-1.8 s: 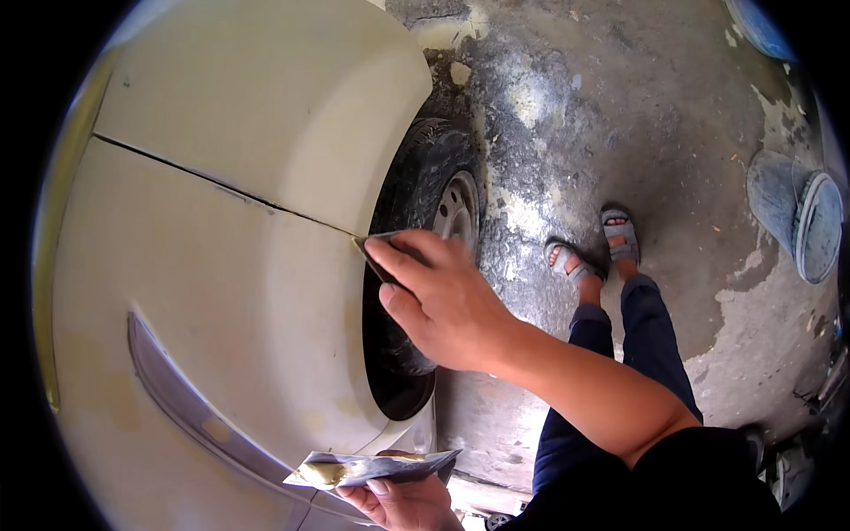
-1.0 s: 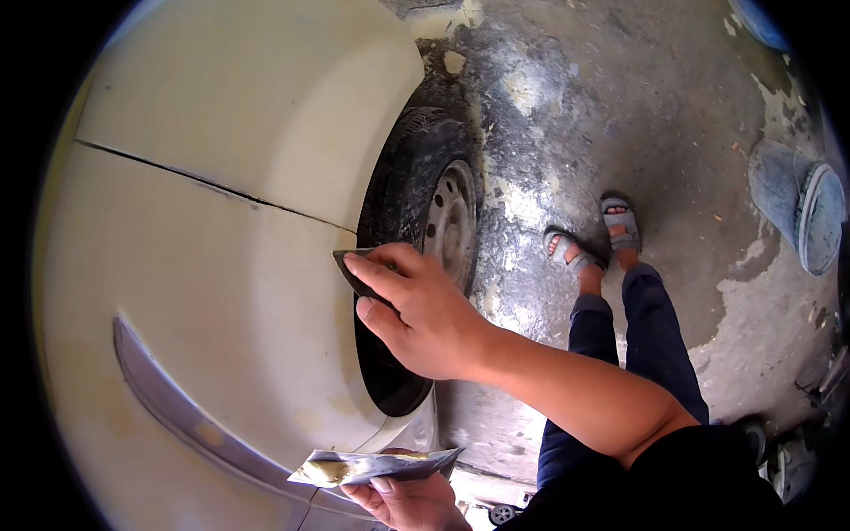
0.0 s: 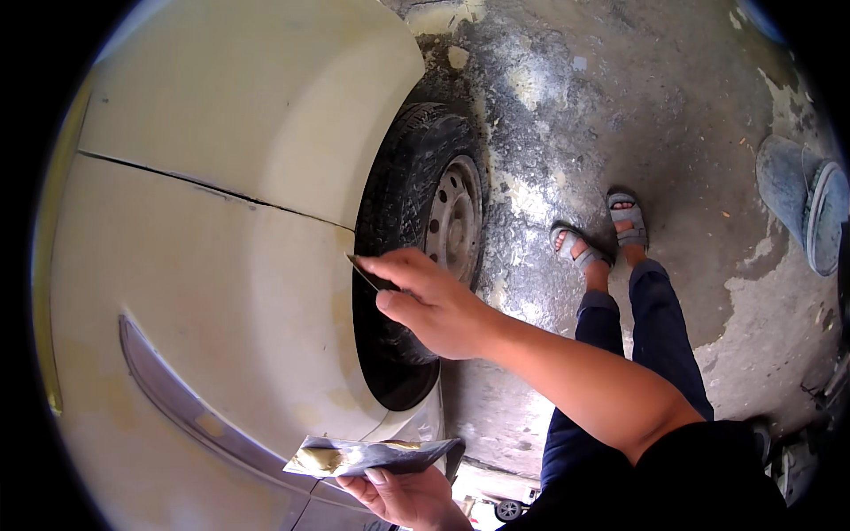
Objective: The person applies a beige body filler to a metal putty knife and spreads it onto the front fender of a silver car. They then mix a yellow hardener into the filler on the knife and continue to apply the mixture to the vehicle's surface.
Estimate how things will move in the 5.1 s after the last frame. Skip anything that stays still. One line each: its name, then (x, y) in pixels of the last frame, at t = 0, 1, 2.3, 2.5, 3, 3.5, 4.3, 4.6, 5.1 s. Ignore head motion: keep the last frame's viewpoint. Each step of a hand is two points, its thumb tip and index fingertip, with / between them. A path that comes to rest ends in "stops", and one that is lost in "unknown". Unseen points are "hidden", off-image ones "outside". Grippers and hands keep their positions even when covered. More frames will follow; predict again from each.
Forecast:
dark steel putty scraper: (375, 457) (389, 464) outside hidden hidden hidden hidden hidden hidden
worn silver putty scraper: (368, 273) (583, 370) outside outside hidden hidden hidden hidden hidden
left hand: (369, 474)/(325, 446) (384, 486)/(361, 458) outside outside unknown
right hand: (380, 298)/(364, 263) (608, 382)/(567, 363) outside unknown

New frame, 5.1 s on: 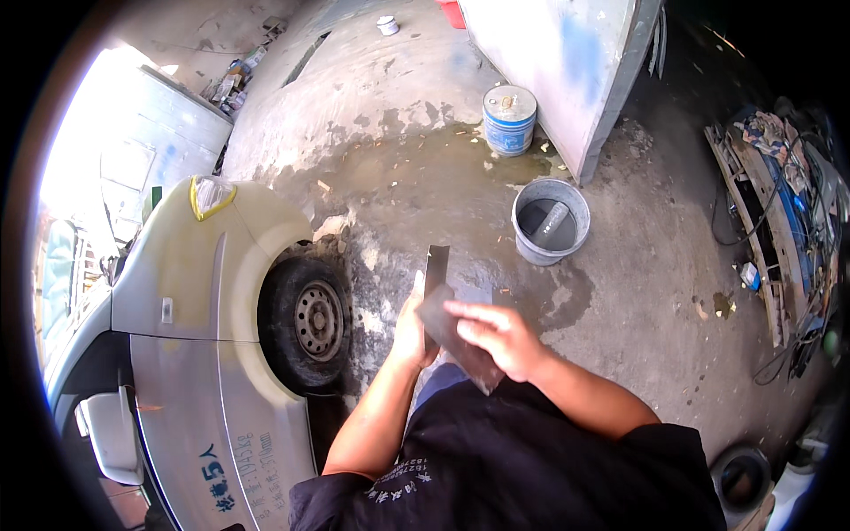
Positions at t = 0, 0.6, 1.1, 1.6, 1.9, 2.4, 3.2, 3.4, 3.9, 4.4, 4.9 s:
dark steel putty scraper: (436, 276) (400, 287) (340, 267) (327, 279) (320, 271) (330, 269) (323, 268) (330, 269) (331, 276) (356, 332) (363, 327)
worn silver putty scraper: (460, 339) (464, 241) (413, 350) (400, 321) (388, 329) (387, 340) (369, 348) (365, 340) (366, 331) (378, 277) (395, 265)
left hand: (417, 275)/(441, 282) (395, 290)/(363, 259) (346, 290)/(316, 253) (337, 314)/(314, 277) (324, 305)/(306, 265) (326, 300)/(318, 257) (323, 335)/(316, 266) (327, 337)/(329, 267) (334, 333)/(332, 277) (345, 338)/(355, 313) (348, 327)/(356, 299)
right hand: (462, 325)/(447, 306) (469, 229)/(459, 210) (416, 339)/(399, 320) (399, 311)/(381, 298) (391, 313)/(373, 298) (391, 327)/(369, 312) (365, 330)/(340, 311) (365, 324)/(338, 303) (370, 318)/(344, 296) (399, 275)/(358, 261) (406, 263)/(382, 234)

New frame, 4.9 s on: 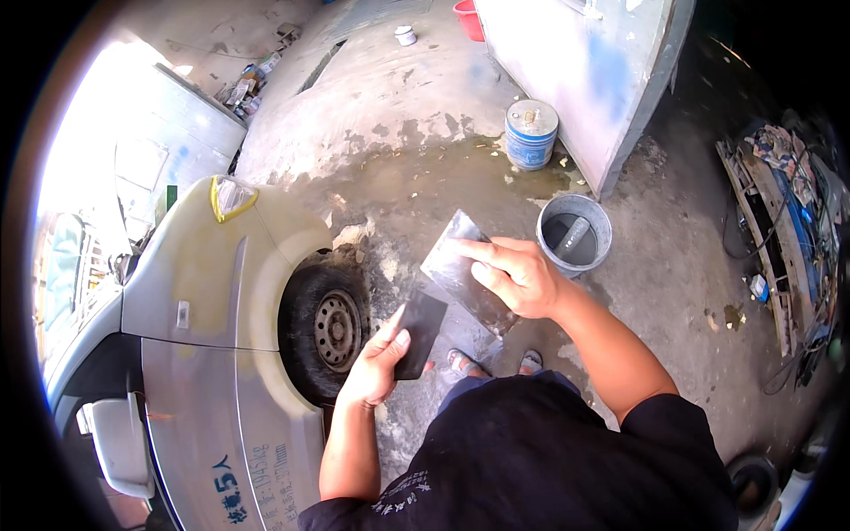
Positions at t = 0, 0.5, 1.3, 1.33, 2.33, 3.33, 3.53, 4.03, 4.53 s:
dark steel putty scraper: (420, 335) (403, 306) (449, 311) (449, 311) (468, 333) (464, 352) (460, 351) (403, 349) (429, 363)
worn silver putty scraper: (470, 273) (456, 312) (478, 301) (479, 301) (462, 272) (464, 303) (469, 308) (495, 320) (447, 342)
left hand: (407, 334)/(412, 307) (395, 310)/(377, 296) (440, 315)/(432, 292) (440, 315)/(432, 292) (456, 334)/(459, 324) (452, 348)/(457, 334) (449, 346)/(454, 331) (376, 335)/(418, 308) (404, 341)/(432, 324)
right hand: (481, 272)/(459, 242) (478, 323)/(459, 319) (472, 321)/(486, 315) (472, 319)/(486, 314) (473, 307)/(472, 278) (478, 318)/(484, 317) (482, 323)/(489, 321) (491, 314)/(503, 311) (455, 336)/(444, 326)

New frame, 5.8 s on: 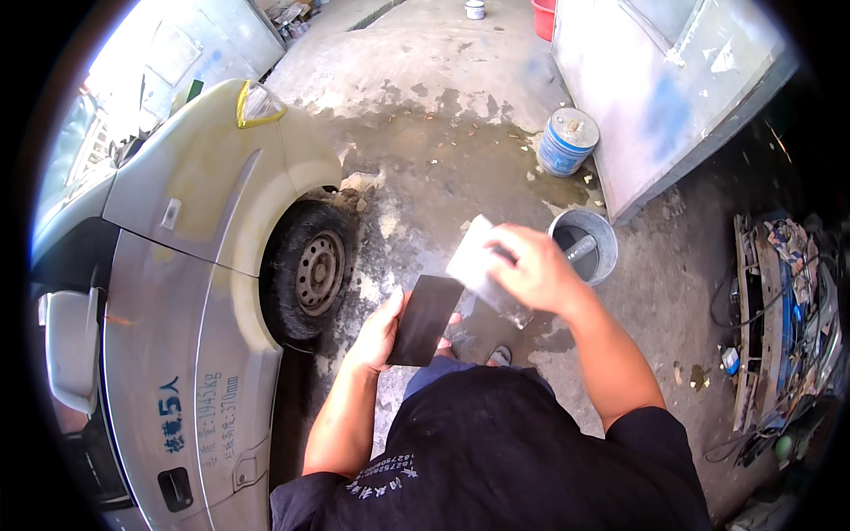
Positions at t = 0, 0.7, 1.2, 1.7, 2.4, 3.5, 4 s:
dark steel putty scraper: (425, 320) (444, 326) (438, 331) (434, 303) (416, 297) (444, 293) (415, 329)
worn silver putty scraper: (489, 269) (517, 253) (489, 302) (496, 285) (458, 302) (499, 273) (492, 299)
left hand: (395, 284)/(443, 291) (428, 303)/(463, 304) (413, 296)/(453, 301) (424, 292)/(431, 280) (417, 295)/(405, 277) (436, 290)/(424, 273) (409, 278)/(413, 295)
right hand: (488, 272)/(484, 254) (526, 257)/(524, 253) (492, 297)/(501, 298) (507, 291)/(500, 251) (481, 324)/(459, 304) (505, 267)/(525, 266) (493, 296)/(515, 285)

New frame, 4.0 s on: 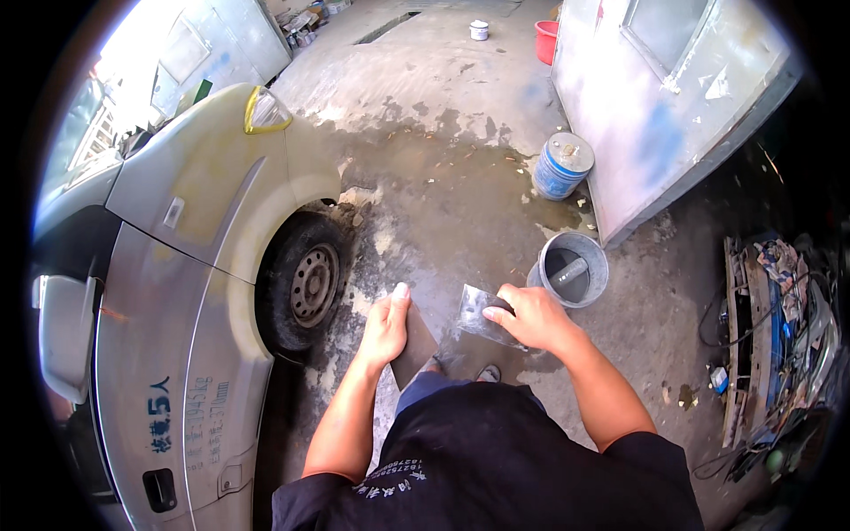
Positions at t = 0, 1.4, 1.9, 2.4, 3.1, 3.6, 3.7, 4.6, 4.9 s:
dark steel putty scraper: (413, 342) (378, 271) (432, 188) (417, 148) (459, 128) (533, 110) (546, 108) (564, 87) (555, 87)
worn silver putty scraper: (489, 316) (411, 223) (463, 143) (450, 111) (495, 106) (566, 107) (579, 112) (599, 110) (583, 104)
left hand: (410, 293)/(413, 310) (394, 228)/(394, 237) (432, 155)/(433, 166) (405, 128)/(408, 140) (452, 99)/(457, 113) (535, 101)/(538, 100) (549, 98)/(550, 97) (564, 80)/(557, 72) (555, 81)/(545, 72)
right hand: (489, 313)/(510, 304) (413, 222)/(429, 218) (460, 133)/(478, 138) (449, 107)/(452, 110) (493, 108)/(501, 109) (561, 122)/(570, 109) (575, 122)/(585, 109) (593, 114)/(595, 102) (577, 109)/(578, 94)

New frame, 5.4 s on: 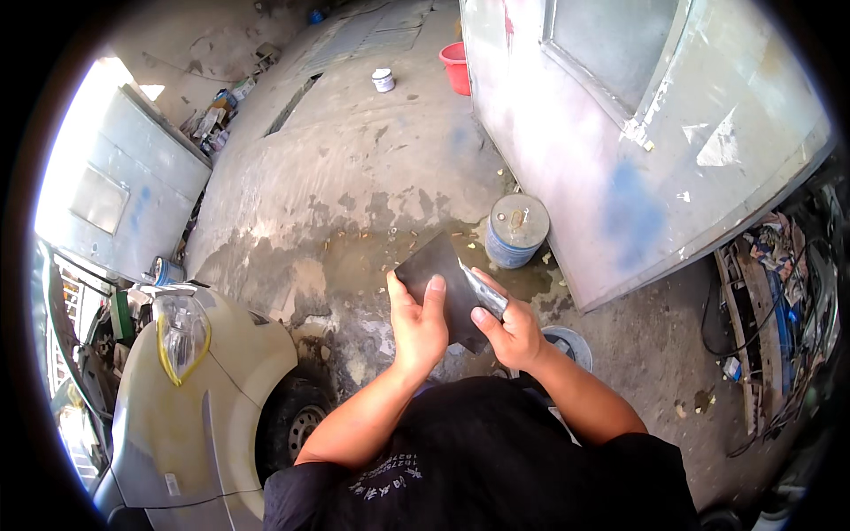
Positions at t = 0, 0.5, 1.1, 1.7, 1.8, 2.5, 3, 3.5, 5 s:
dark steel putty scraper: (440, 287) (432, 297) (420, 290) (421, 302) (423, 303) (419, 292) (425, 281) (412, 274) (384, 287)
worn silver putty scraper: (485, 293) (468, 295) (461, 290) (453, 285) (456, 284) (457, 284) (446, 292) hidden (451, 238)
left hand: (440, 277)/(424, 259) (428, 289)/(410, 269) (417, 286)/(402, 270) (419, 296)/(406, 282) (417, 297)/(405, 283) (417, 290)/(408, 274) (414, 285)/(406, 272) (406, 277)/(395, 262) (381, 280)/(369, 260)
right hand: (480, 310)/(476, 274) (461, 317)/(462, 274) (453, 312)/(453, 269) (443, 309)/(445, 262) (445, 307)/(443, 261) (453, 304)/(451, 291) (454, 310)/(457, 297) (440, 307)/(449, 296) (448, 229)/(455, 229)

